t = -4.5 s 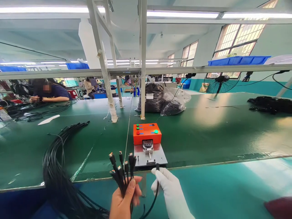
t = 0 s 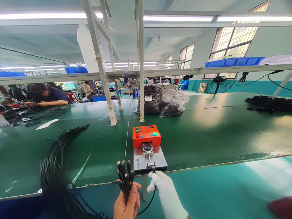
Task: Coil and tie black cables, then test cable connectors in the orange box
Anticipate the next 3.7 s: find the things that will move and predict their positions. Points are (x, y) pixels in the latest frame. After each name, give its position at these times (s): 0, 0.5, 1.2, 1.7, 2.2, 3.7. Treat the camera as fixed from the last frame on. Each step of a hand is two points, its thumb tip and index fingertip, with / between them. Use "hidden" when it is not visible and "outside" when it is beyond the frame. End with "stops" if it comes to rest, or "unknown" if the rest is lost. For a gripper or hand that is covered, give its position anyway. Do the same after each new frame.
right hand: (153, 171)/(150, 181) (150, 168)/(147, 173) (150, 175)/(148, 183) (150, 171)/(151, 180) (149, 176)/(150, 183) (147, 182)/(145, 190)

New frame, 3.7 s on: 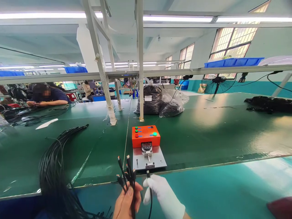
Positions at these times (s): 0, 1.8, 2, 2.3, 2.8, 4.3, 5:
bundle of black cables: (130, 181) (139, 180) (136, 180) (131, 180) (134, 181) (132, 180) (141, 183)
black cable: hidden (145, 175) (149, 185) (153, 194) (152, 194) hidden hidden
left hand: (135, 185)/(140, 186) (145, 188)/(148, 193) unknown
right hand: (146, 182)/(145, 189) (148, 182)/(146, 175) (150, 171)/(148, 177) (151, 176)/(153, 185) (150, 170)/(151, 175) (149, 165)/(145, 173) (146, 176)/(144, 182)

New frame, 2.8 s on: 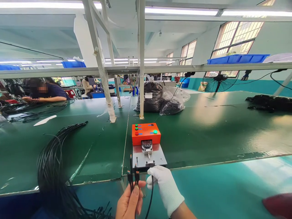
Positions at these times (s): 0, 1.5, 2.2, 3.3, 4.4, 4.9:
bundle of black cables: (133, 179) (131, 178) (141, 181) (135, 178) (133, 182) (132, 182)
black cable: hidden hidden hidden (138, 171) (152, 196) (151, 192)
left hand: (139, 184)/(144, 183) (137, 181)/(141, 182) (145, 185)/(148, 187) (139, 181)/(144, 183) (140, 184)/(145, 184) (138, 184)/(145, 186)
right hand: (150, 168)/(151, 174) (148, 163)/(145, 171) (146, 175)/(143, 181) unknown

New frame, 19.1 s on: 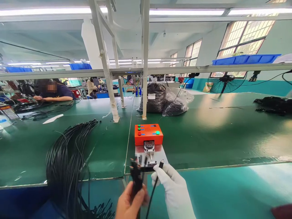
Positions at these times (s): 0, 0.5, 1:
black cable: (153, 190) (157, 191) (153, 197)
right hand: (156, 167)/(155, 175) (152, 169)/(155, 179) (150, 181)/(151, 185)

